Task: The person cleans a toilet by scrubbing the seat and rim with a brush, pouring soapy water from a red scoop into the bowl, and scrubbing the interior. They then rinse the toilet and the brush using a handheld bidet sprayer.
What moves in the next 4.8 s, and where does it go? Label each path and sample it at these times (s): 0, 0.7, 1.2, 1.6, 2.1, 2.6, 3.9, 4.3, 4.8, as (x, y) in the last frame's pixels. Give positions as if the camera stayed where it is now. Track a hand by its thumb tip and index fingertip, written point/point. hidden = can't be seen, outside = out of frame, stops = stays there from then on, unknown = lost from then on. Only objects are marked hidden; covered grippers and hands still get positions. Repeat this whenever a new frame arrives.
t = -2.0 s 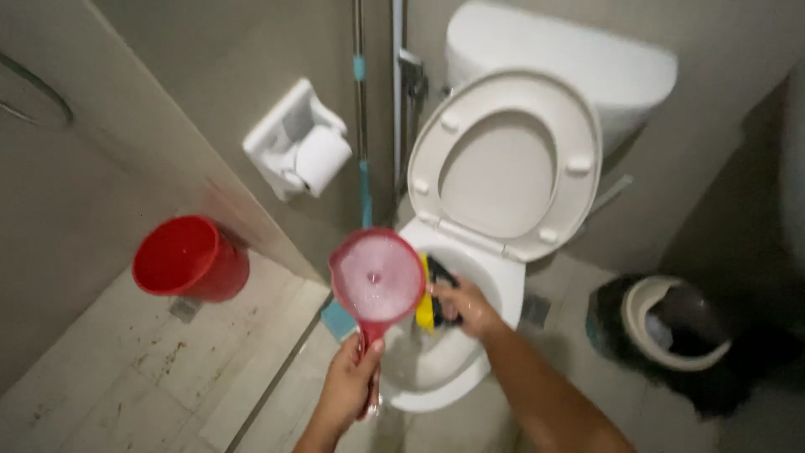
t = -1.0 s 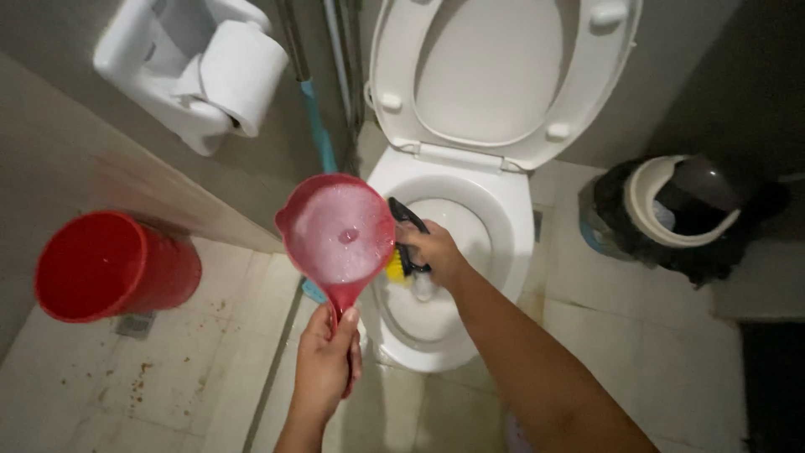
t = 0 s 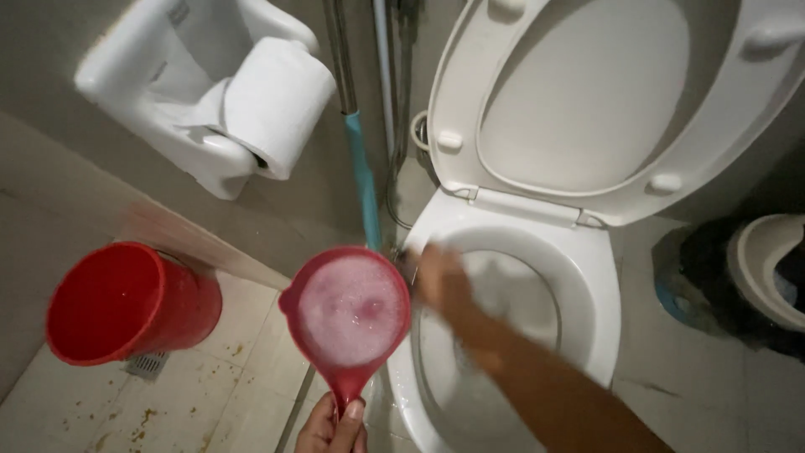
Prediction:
red plastic water scoop: (347, 316) (320, 349) (393, 373) (473, 382) (499, 343) (468, 285) (418, 281) (447, 283) (466, 284)
yellow scrub brush with black handle: (410, 264) (393, 429) (457, 447) (531, 447) (577, 368) (602, 312) (487, 210) (603, 226) (588, 223)
left hand: (356, 413)/(359, 405) (332, 445)/(340, 445) outside outside (498, 432)/(501, 441) (473, 366)/(476, 375) (432, 367)/(434, 361) (458, 369)/(461, 358) (476, 374)/(475, 359)
right hand: (417, 264)/(417, 247) (418, 437)/(405, 409) outside/(481, 447) (545, 434)/(545, 418) (584, 376)/(590, 345) (601, 327)/(610, 290) (505, 231)/(504, 218) (624, 246)/(623, 223) (603, 239)/(597, 222)

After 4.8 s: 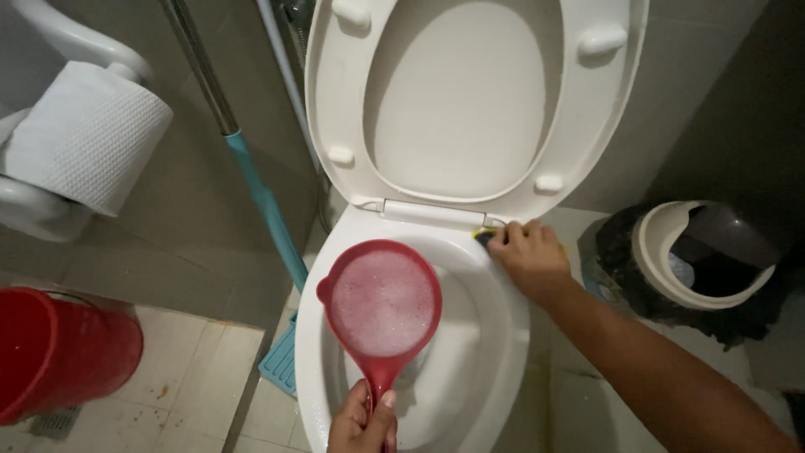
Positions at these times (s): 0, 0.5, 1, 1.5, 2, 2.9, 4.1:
red plastic water scoop: (381, 308) (386, 314) (372, 316) (298, 340) (246, 330) (326, 380) (418, 318)
yellow scrub brush with black handle: (492, 237) (520, 248) (504, 247) (508, 267) (349, 249) (428, 373) (514, 283)
left hand: (392, 400)/(394, 383) (398, 402)/(400, 386) (380, 410)/(386, 400) (302, 436)/(310, 427) (250, 417)/(260, 417) outside outside
right hand: (507, 250)/(500, 235) (512, 258)/(511, 242) (512, 262)/(508, 249) (513, 290)/(515, 264) (344, 276)/(342, 245) (428, 350)/(421, 359) (523, 296)/(551, 251)

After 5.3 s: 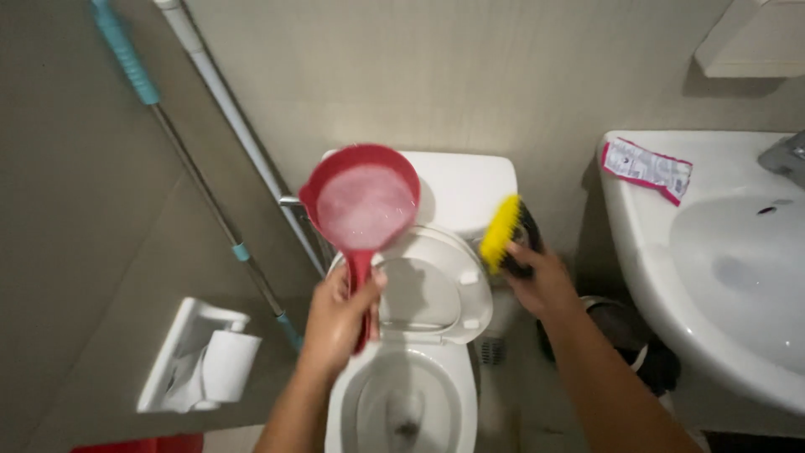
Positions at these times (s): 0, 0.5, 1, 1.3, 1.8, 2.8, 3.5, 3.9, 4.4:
red plastic water scoop: (362, 205) (412, 163) (401, 164) stops
yellow scrub brush with black handle: (509, 237) (486, 173) (480, 175) (483, 188) stops
white long-handled toilet brush: hidden hidden hidden hidden hidden hidden hidden (526, 288) (547, 354)
left hand: (383, 280)/(381, 280) (428, 209)/(425, 216) (450, 206)/(432, 185) (498, 228)/(480, 186) (527, 280)/(538, 243) (520, 281)/(522, 247) (520, 284)/(520, 254) (531, 315)/(552, 282) (499, 337)/(522, 308)
right hand: (513, 248)/(515, 231) (492, 183)/(509, 166) (483, 191)/(516, 172) (494, 207)/(527, 169) (539, 263)/(553, 225) (503, 267)/(511, 244) (521, 263)/(526, 263) (544, 288)/(548, 282) (554, 322)/(554, 324)

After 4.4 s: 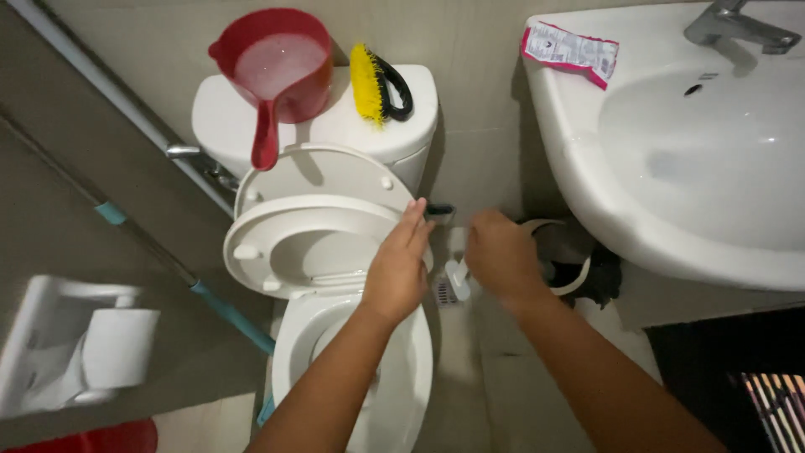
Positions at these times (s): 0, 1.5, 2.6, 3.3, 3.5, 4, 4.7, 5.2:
red plastic water scoop: (274, 73) (296, 80) (341, 349) (317, 441) outside (300, 449) (281, 432) (268, 414)
white long-handled toilet brush: (463, 268) (325, 299) (395, 443) outside outside outside (348, 450) (336, 432)
left hand: (411, 259)/(434, 222) (317, 146)/(318, 160) outside outside outside outside outside outside
right hand: (474, 233)/(475, 235) (338, 264)/(345, 257) (431, 402)/(431, 404) outside outside outside outside (353, 451)/(354, 452)

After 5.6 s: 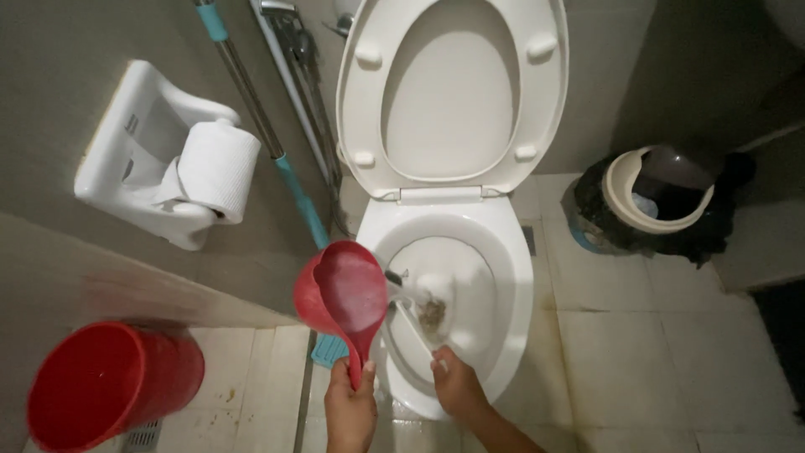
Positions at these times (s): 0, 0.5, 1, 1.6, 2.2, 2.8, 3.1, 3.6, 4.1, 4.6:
red plastic water scoop: (342, 294) (356, 298) (360, 289) (370, 281) (397, 288) (429, 256) (389, 265) (390, 271) stops
white long-handled toilet brush: (413, 323) (463, 285) (466, 284) (453, 284) (490, 309) (483, 318) (476, 272) (475, 274) (469, 276) (487, 287)
left hand: (368, 358)/(363, 360) (376, 366)/(368, 364) (381, 357)/(375, 360) (391, 343)/(382, 344) (420, 350)/(410, 350) (447, 333)/(437, 327) (422, 334)/(412, 334) (417, 336)/(406, 336) (418, 337)/(410, 340) (414, 336)/(403, 338)
right hand: (434, 358)/(434, 350) (460, 337)/(462, 332) (467, 326)/(468, 325) (486, 327)/(474, 308) (503, 345)/(510, 346) (499, 344)/(502, 345) (500, 311)/(507, 313) (502, 308)/(499, 300) (505, 315)/(496, 299) (499, 317)/(502, 315)

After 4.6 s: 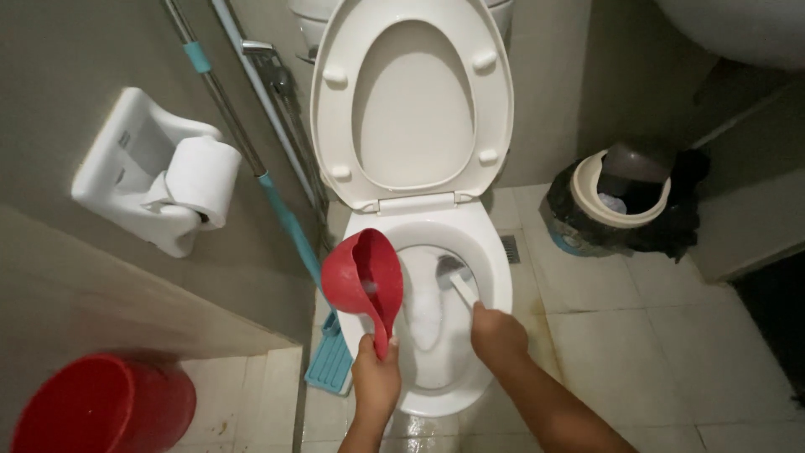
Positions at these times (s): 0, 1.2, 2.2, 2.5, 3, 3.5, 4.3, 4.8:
red plastic water scoop: (364, 278) (366, 291) (354, 276) (349, 263) (354, 262) (344, 262) stops
white long-handled toilet brush: (463, 288) (422, 342) (452, 340) (432, 306) (434, 328) (422, 281) (439, 296) (442, 345)
left hand: (394, 337)/(384, 341) (383, 356)/(379, 355) (370, 342)/(365, 344) (368, 334)/(364, 332) (367, 330)/(363, 329) (363, 329)/(360, 330) stops
right hand: (476, 316)/(480, 315) (454, 336)/(447, 343) (482, 297)/(479, 294) (474, 303)/(475, 299) (474, 319)/(478, 313) (454, 298)/(462, 291) (451, 317)/(446, 323) (484, 342)/(477, 333)

